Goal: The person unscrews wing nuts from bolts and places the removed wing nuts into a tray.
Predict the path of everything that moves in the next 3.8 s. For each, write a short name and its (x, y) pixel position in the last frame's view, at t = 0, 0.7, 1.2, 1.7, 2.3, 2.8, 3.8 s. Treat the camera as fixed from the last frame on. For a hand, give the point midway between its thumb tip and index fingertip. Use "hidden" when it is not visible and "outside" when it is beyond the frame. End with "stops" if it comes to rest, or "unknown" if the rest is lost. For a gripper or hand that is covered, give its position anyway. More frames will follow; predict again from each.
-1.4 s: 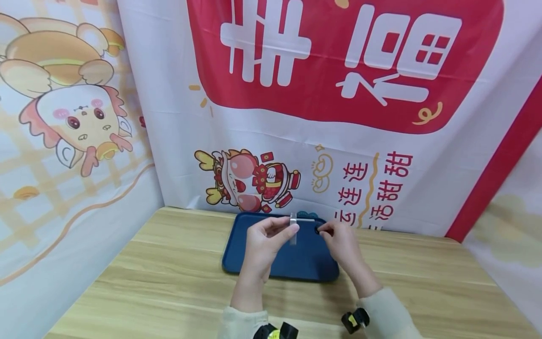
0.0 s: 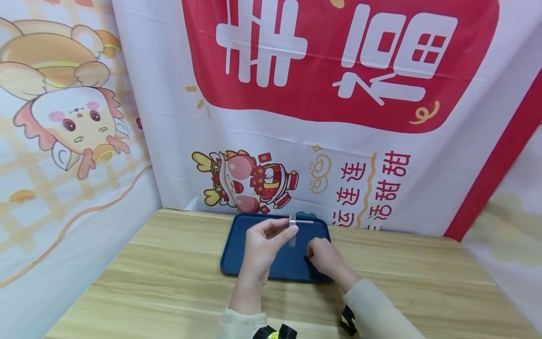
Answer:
metal plate with bolt: (293, 229) (297, 231) (301, 241) (301, 246) (298, 254) (295, 265) hidden
left hand: (289, 223) (293, 226) (296, 233) (295, 238) (292, 245) (287, 257) unknown
right hand: (305, 257) (311, 241) (311, 234) (303, 240) (299, 247) (295, 259) unknown

